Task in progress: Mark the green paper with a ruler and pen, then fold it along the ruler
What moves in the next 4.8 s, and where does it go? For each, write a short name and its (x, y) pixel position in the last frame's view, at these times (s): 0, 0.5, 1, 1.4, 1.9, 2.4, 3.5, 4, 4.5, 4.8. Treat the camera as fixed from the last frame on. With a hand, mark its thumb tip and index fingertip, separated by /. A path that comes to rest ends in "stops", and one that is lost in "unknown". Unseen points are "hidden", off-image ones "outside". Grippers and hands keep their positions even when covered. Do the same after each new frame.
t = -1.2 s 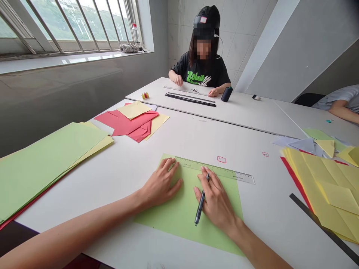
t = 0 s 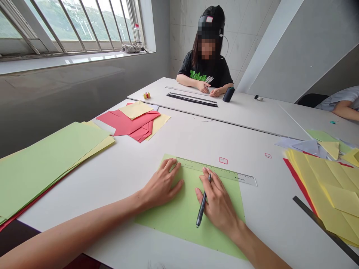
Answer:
black and silver pen: (203, 203) (203, 202) (203, 202) (204, 200) (195, 138) (186, 142) (184, 142) (185, 142) (189, 140) (204, 148)
right hand: (199, 190)/(198, 178) (198, 191)/(198, 178) (198, 190)/(197, 178) (199, 189)/(198, 177) (183, 141)/(183, 142) (178, 151)/(183, 151) (178, 152)/(183, 152) (178, 151)/(183, 151) (179, 145)/(184, 146) (191, 143)/(189, 145)

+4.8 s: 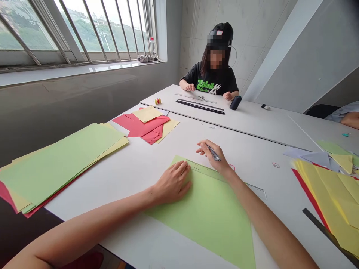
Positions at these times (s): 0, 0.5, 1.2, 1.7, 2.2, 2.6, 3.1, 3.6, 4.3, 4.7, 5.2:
green paper sheet: (203, 203) (188, 200) (177, 219) (183, 213) stops
clear plastic ruler: (223, 178) (219, 186) (238, 187) (238, 181) (236, 178) stops
black and silver pen: (213, 152) (213, 195) (225, 196) (226, 195) (225, 195) (225, 193) (225, 194) (225, 193) (225, 194) (225, 194) (231, 180)
left hand: (190, 183)/(192, 171) (181, 168)/(185, 159) (189, 185)/(201, 177) (194, 182)/(204, 178) (193, 182)/(200, 176) stops
right hand: (201, 146)/(199, 148) (212, 182)/(206, 182) (225, 185)/(221, 186) (227, 183)/(222, 183) (227, 184)/(220, 182) (227, 182)/(220, 182) (227, 182)/(219, 181) (227, 183)/(220, 181) (227, 183)/(219, 181) (228, 183)/(218, 180) (224, 170)/(225, 174)

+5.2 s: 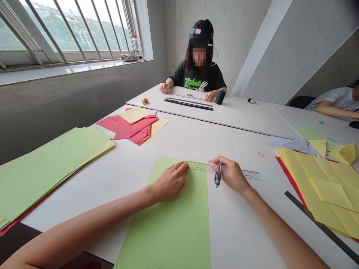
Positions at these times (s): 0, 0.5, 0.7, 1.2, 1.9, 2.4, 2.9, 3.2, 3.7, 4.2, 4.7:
black and silver pen: (219, 174) (202, 140) (199, 144) (199, 144) (211, 139) (202, 141) (194, 146) stops
right hand: (211, 165)/(213, 169) (189, 145)/(191, 145) (188, 151)/(192, 152) (187, 149)/(188, 150) (197, 143)/(199, 143) (192, 150)/(198, 150) (188, 155)/(193, 155) stops

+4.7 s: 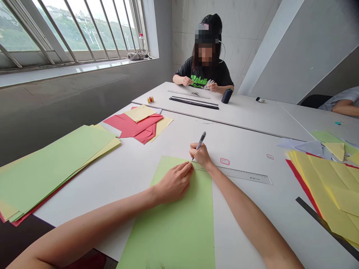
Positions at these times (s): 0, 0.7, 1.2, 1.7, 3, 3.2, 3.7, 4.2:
green paper sheet: (177, 211) (177, 211) (177, 211) (183, 216) (201, 209) stops
clear plastic ruler: (231, 173) (231, 173) (230, 172) (222, 173) (220, 170) stops
black and silver pen: (199, 145) (226, 137) (222, 184) (212, 193) (210, 193) stops
left hand: (188, 180)/(194, 172) (188, 179)/(195, 172) (188, 179)/(195, 172) (172, 196)/(177, 178) (194, 188)/(196, 176) stops
right hand: (193, 154)/(198, 155) (210, 137)/(213, 140) (216, 171)/(210, 171) (206, 178)/(201, 179) (207, 179)/(202, 172) (207, 180)/(203, 173) stops

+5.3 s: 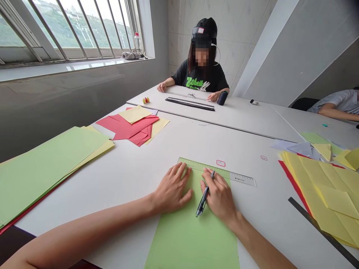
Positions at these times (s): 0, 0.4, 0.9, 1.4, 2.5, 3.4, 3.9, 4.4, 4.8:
black and silver pen: (205, 196) (205, 196) (204, 195) (204, 196) (205, 194) (219, 146) (210, 145) stops
right hand: (204, 182)/(200, 178) (204, 182)/(200, 177) (204, 182)/(201, 178) (204, 182)/(201, 178) (205, 182)/(201, 176) (206, 143)/(204, 146) (199, 151)/(203, 153) stops

